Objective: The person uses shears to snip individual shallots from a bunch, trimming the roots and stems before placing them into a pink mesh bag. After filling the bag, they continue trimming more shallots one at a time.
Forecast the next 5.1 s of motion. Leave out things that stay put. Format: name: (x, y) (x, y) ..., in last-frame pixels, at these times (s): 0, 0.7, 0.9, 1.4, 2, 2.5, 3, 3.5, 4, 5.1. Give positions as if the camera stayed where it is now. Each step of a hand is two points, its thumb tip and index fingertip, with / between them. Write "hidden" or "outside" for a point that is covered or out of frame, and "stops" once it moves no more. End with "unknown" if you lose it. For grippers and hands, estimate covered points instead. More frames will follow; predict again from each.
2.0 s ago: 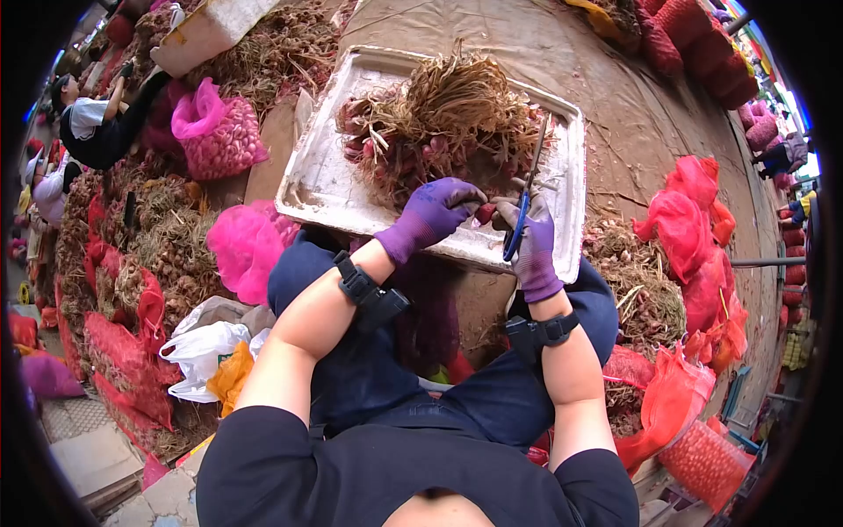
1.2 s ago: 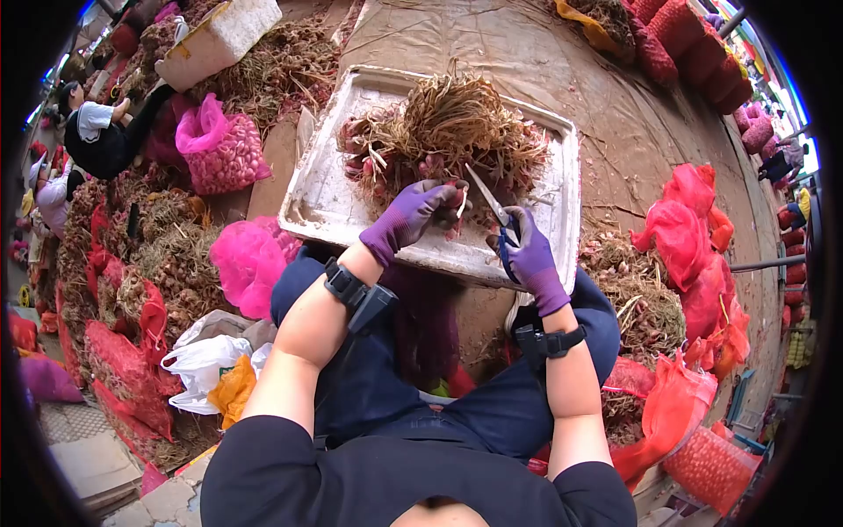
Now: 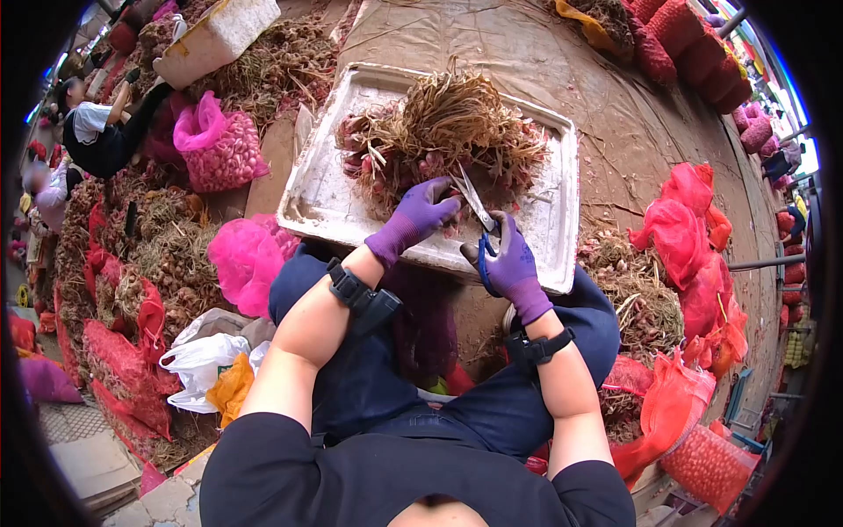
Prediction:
blue-handled shears: (485, 224) (513, 216) (519, 212) (527, 217) (532, 213) (540, 212) (519, 224) (532, 214) (491, 232) (501, 227)
red shallot with pale stem: (452, 202) (449, 208) (451, 214) (456, 233) (449, 217) (444, 205) (448, 187) (458, 196) (450, 181) (461, 210)
left hand: (457, 201)/(466, 197) (461, 188)/(463, 203) (458, 186)/(469, 207) (471, 215)/(472, 233) (478, 250)/(480, 247) (450, 182)/(464, 196) (447, 185)/(453, 177) (458, 199)/(466, 187) (453, 185)/(457, 170) (464, 222)/(466, 204)
right hand: (463, 246)/(496, 215) (493, 217)/(493, 207) (555, 205)/(491, 211) (574, 224)/(503, 192) (566, 214)/(500, 197) (536, 210)/(516, 198) (551, 218)/(491, 211) (547, 208)/(505, 213) (461, 256)/(495, 216) (478, 227)/(488, 226)

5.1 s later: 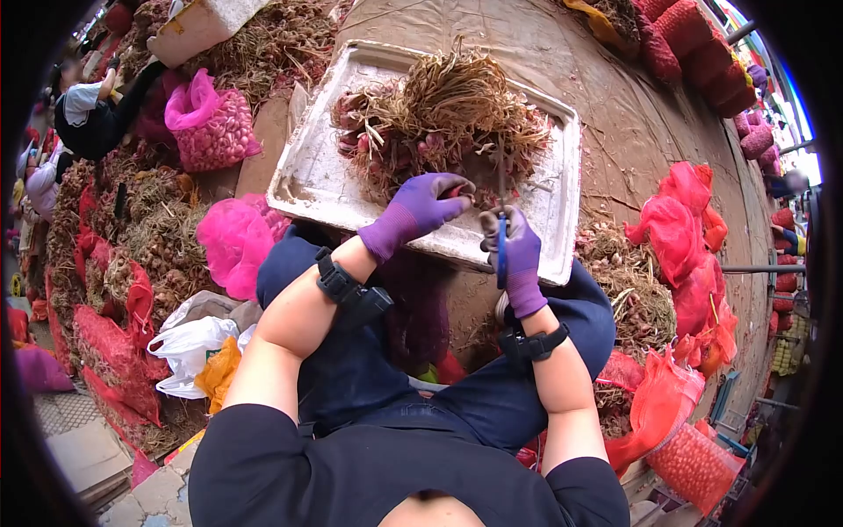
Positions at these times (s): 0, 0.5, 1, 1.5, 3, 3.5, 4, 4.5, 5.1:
blue-handled shears: (502, 215) (512, 203) (501, 203) (481, 213) (533, 198) (477, 212) (497, 206) (487, 207) (479, 204)
red shallot with pale stem: (461, 195) (483, 197) (451, 170) (454, 179) (457, 193) (465, 209) (467, 214) (464, 222) hidden
left hand: (464, 207)/(466, 189) (473, 190)/(491, 183) (438, 151)/(455, 146) (443, 163)/(465, 161) (446, 161)/(490, 184) (459, 183)/(474, 196) (469, 186)/(476, 215) (469, 193)/(481, 231) (473, 197)/(483, 232)
right hand: (478, 214)/(487, 213) (490, 208)/(496, 190) (469, 225)/(499, 199) (450, 233)/(488, 197) (510, 201)/(534, 185) (468, 222)/(481, 196) (480, 217)/(492, 192) (471, 219)/(480, 193) (473, 224)/(483, 198)

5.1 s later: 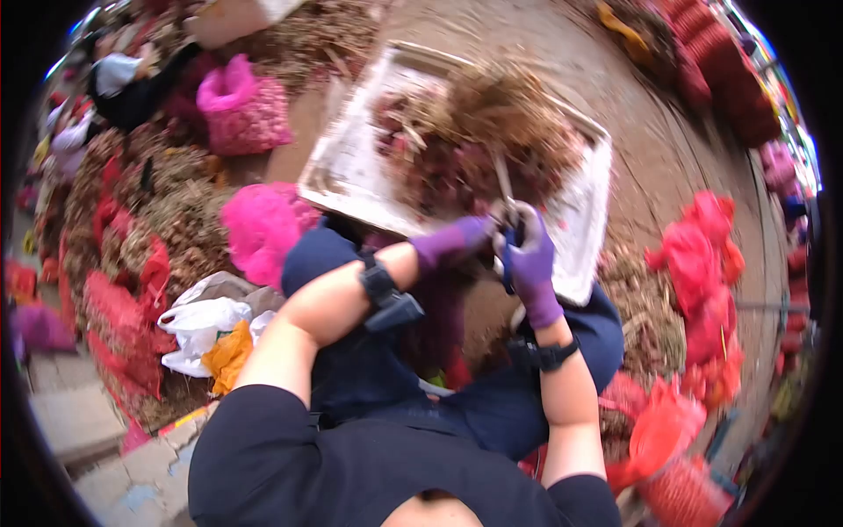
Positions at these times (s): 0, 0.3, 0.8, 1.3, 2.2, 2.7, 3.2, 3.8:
blue-handled shears: (508, 215) (514, 222) (518, 226) (512, 229) (505, 235) (497, 268) (468, 262) (458, 262)
left hand: (503, 207)/(509, 243) (506, 224)/(509, 223) (502, 205)/(501, 248) (495, 201)/(507, 247) (490, 210)/(494, 234) (206, 205)/(218, 201) (306, 228)/(305, 227) (302, 233)/(299, 235)
right hand: (500, 235)/(512, 209) (508, 234)/(508, 208) (500, 236)/(507, 206) (493, 243)/(505, 213) (487, 239)/(497, 221) (473, 280)/(486, 258) (449, 282)/(460, 260) (437, 270)/(449, 254)

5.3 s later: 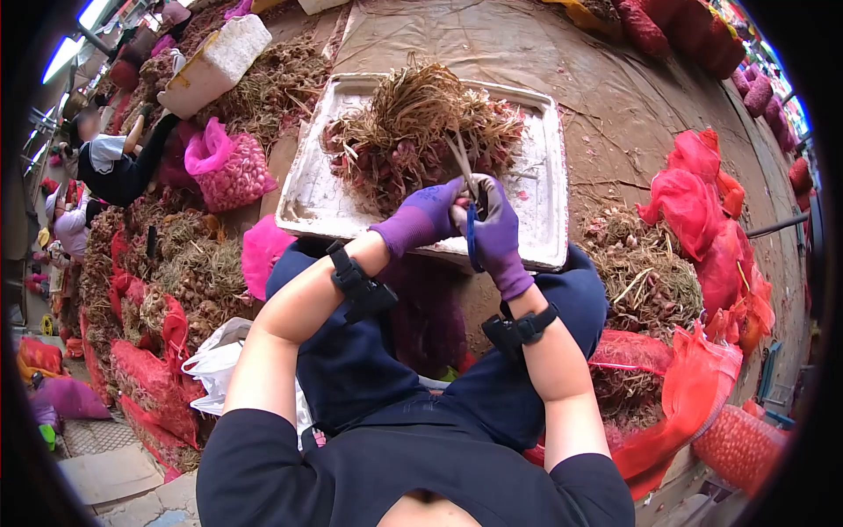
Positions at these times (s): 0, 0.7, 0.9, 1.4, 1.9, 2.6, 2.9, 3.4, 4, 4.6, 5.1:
blue-handled shears: (472, 198) (491, 192) (486, 185) (475, 191) (482, 188) (497, 196) (501, 187) (474, 216) (492, 211) (497, 194) (485, 200)
shallot cluster with dry roots: (462, 204) (459, 201) (459, 195) (458, 206) (454, 200) (472, 210) (437, 180) (439, 184) (433, 188) (436, 180) (439, 186)
left hand: (466, 227)/(465, 194) (456, 195)/(465, 181) (457, 183)/(471, 176) (457, 213)/(475, 187) (454, 200)/(465, 191) (464, 229)/(467, 195) (441, 190)/(450, 167) (437, 196)/(436, 153) (441, 193)/(444, 166) (424, 170)/(442, 165) (433, 182)/(444, 160)
right hand: (455, 205)/(468, 183) (471, 190)/(472, 181) (473, 185)/(467, 179) (475, 198)/(458, 194) (460, 202)/(472, 175) (479, 194)/(479, 193) (487, 192)/(484, 177) (454, 242)/(478, 201) (481, 205)/(476, 212) (537, 185)/(470, 186) (468, 217)/(482, 190)

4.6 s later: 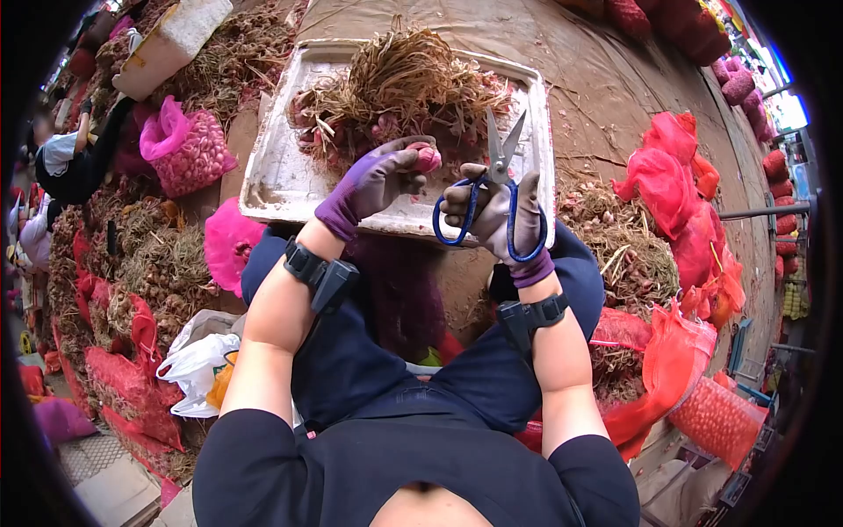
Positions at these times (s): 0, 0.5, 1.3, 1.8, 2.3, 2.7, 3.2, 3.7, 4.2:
blue-handled shears: (498, 179) (480, 183) (470, 192) (483, 185) (489, 187) (489, 184) (490, 179) stops
shallot cluster with dry roots: (424, 159) (429, 167) (429, 171) (449, 193) (457, 194) (455, 197) (454, 184) stops
left hand: (412, 148)/(431, 142) (425, 163)/(434, 137) (432, 168)/(440, 141) (440, 179)/(448, 166) (448, 200)/(465, 180) (450, 193)/(464, 179) (449, 183)/(459, 174) (443, 177)/(451, 166) (441, 172)/(447, 173)
right hand: (543, 172)/(466, 168) (462, 201)/(475, 170) (448, 201)/(459, 192) (456, 198)/(469, 171) (474, 188)/(472, 176) (470, 190)/(473, 171) (461, 191)/(480, 161) stops

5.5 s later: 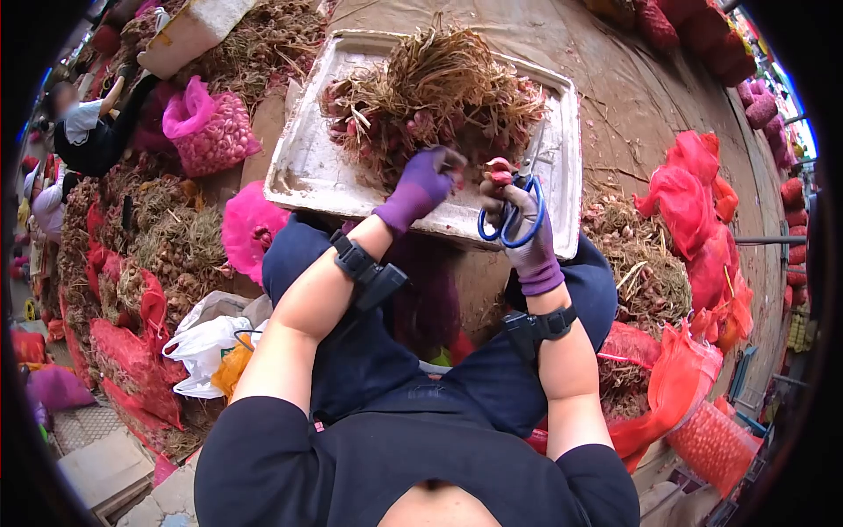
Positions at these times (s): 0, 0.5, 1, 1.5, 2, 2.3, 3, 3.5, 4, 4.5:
blue-handled shears: (523, 182) (508, 193) (515, 192) (513, 190) (509, 192) (504, 191) (511, 192) (519, 191) (524, 187) (515, 189)
shallot cluster with dry roots: (499, 171) (483, 174) (489, 185) (485, 181) (481, 188) (478, 188) (483, 193) (486, 193) (494, 187) (487, 199)
left hand: (461, 176)/(463, 154) (480, 193)/(489, 171) (482, 190)/(487, 167) (482, 191)/(486, 174) (474, 196)/(484, 180) (471, 203)/(474, 184) (480, 203)/(482, 184) (478, 194)/(478, 179) (480, 196)/(491, 172) (478, 201)/(482, 187)
right hand: (510, 189)/(497, 171) (496, 186)/(485, 199) (502, 186)/(491, 192) (495, 186)/(491, 186) (492, 188)/(490, 187) (485, 191)/(484, 189) (490, 192)/(491, 189) (501, 184)/(497, 191) (501, 191)/(498, 183) (491, 201)/(492, 187)

